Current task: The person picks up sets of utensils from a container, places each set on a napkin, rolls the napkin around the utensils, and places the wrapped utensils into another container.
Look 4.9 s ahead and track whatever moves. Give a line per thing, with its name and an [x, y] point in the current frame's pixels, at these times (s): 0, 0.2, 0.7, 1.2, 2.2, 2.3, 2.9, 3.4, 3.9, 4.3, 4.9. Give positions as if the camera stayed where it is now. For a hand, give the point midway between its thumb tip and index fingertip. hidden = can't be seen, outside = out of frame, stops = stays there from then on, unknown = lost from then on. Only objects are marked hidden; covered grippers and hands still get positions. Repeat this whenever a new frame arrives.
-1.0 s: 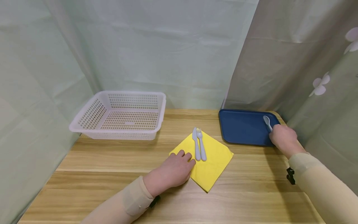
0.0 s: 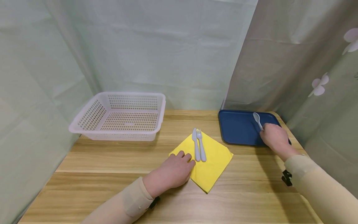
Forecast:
light gray plastic spoon: [260, 125] [258, 124] [250, 124] [244, 125] [234, 126] [233, 126] [227, 129] [224, 131] [220, 134] [217, 136] [212, 140]
right hand: [260, 134] [257, 133] [248, 132] [241, 132] [231, 132] [230, 133] [224, 135] [220, 136] [216, 139] [212, 140] [207, 144]

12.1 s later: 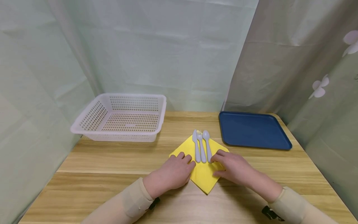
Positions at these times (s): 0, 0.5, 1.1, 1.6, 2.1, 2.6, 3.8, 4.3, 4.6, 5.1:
yellow napkin: [202, 164] [202, 164] [202, 164] [202, 163] [203, 163] [203, 162] [204, 155] stops
left hand: [184, 171] [185, 169] [183, 171] [187, 179] [188, 181] [189, 179] [189, 157] [189, 154] [189, 152] [188, 150]
right hand: [206, 170] [208, 176] [210, 178] [211, 175] [211, 174] [210, 170] [209, 160] [209, 157] [209, 156] [208, 154]

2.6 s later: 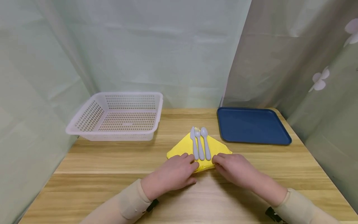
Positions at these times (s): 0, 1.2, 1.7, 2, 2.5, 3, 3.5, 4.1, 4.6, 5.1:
yellow napkin: [201, 160] [202, 153] [203, 152] [203, 151] [202, 150] [202, 150] [202, 150] [201, 150] [202, 150] [202, 147]
left hand: [188, 178] [187, 155] [187, 152] [187, 150] [187, 148] [185, 148] [183, 147] [183, 147] [190, 149] [195, 159]
right hand: [209, 168] [207, 158] [208, 155] [208, 154] [207, 151] [206, 150] [206, 148] [200, 153] stops

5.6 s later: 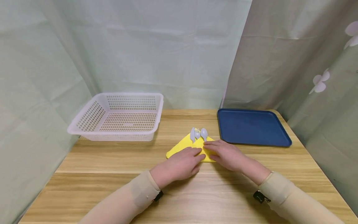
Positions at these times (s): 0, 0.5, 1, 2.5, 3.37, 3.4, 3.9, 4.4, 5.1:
right hand: [201, 153] [204, 154] [210, 152] [221, 158] [219, 156] [219, 155] [217, 154] [217, 151] [215, 157]

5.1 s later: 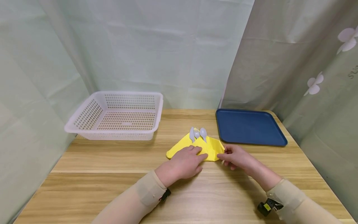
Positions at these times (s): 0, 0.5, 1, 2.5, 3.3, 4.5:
right hand: [214, 157] [212, 155] [208, 153] [201, 152] [199, 154] [199, 159]

